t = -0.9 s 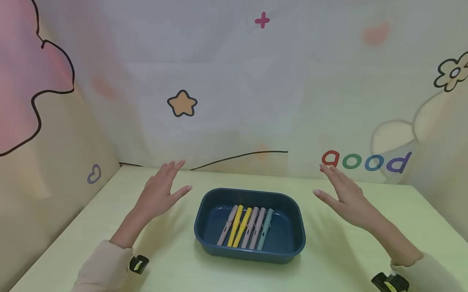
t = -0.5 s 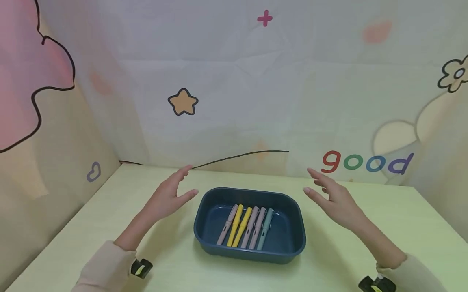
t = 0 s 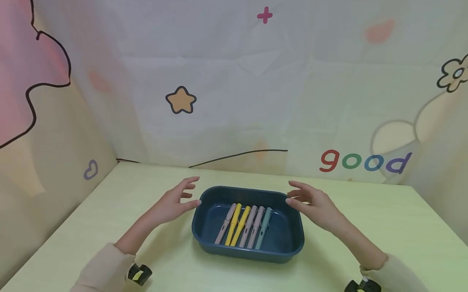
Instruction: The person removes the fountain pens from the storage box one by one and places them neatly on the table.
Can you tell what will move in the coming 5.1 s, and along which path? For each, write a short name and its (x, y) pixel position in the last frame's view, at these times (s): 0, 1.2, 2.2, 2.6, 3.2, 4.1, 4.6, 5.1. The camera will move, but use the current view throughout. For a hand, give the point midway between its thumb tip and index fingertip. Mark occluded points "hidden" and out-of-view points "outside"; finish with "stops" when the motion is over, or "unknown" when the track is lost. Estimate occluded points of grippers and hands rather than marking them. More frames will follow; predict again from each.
teal fountain pen: (263, 229) (263, 229) (262, 228) (260, 229) (260, 229) (261, 229) (266, 223) (270, 216)
left hand: (205, 187) (211, 204) stops
right hand: (287, 189) (264, 216) (262, 217) (262, 219) (262, 221) (260, 220) (261, 209) (268, 200)

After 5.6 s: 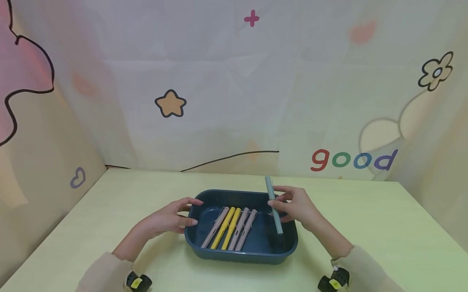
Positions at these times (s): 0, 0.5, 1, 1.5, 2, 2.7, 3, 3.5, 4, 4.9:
teal fountain pen: (273, 205) (288, 199) (301, 197) (305, 202) (305, 207) (305, 212) stops
right hand: (270, 192) (285, 186) (297, 186) (300, 191) (301, 197) (301, 202) (301, 203) (301, 205) stops

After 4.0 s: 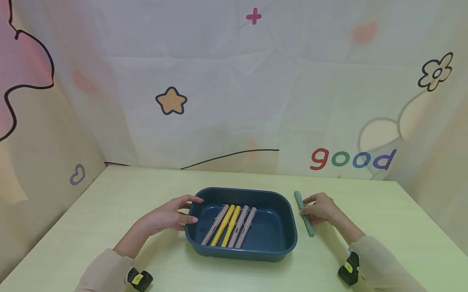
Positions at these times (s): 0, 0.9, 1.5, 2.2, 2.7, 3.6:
right hand: (301, 205) (302, 205) (305, 198) (288, 197) (269, 202) (255, 211)

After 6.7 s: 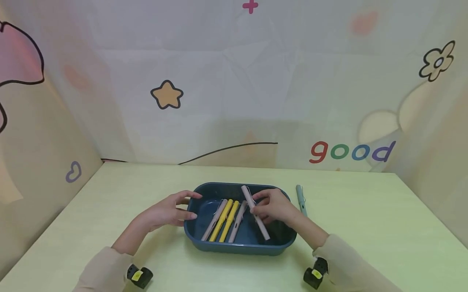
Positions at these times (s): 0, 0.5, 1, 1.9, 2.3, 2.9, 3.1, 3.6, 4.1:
pale pink fountain pen: (255, 213) (263, 203) (268, 199) (298, 188) (310, 189) (318, 195) (318, 198) (317, 202) (317, 205)
right hand: (254, 201) (260, 190) (266, 187) (295, 177) (306, 179) (314, 187) (313, 189) (312, 193) (311, 196)

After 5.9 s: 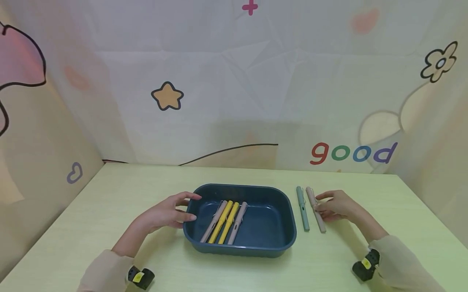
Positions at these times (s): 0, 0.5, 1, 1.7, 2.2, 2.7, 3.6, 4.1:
right hand: (313, 200) (318, 191) (309, 187) (279, 188) (261, 196) (251, 205) (244, 212) (239, 212)

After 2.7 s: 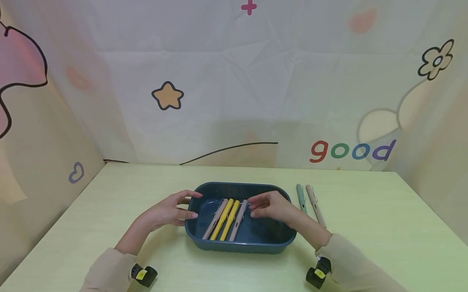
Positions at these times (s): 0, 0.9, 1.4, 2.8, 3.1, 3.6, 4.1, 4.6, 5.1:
pale pink fountain pen: (238, 221) (238, 221) (236, 221) (250, 220) (250, 222) (253, 217) (257, 214) (260, 212) (271, 204)
right hand: (251, 203) (244, 210) (240, 210) (248, 210) (248, 210) (251, 205) (253, 201) (257, 199) (267, 191)

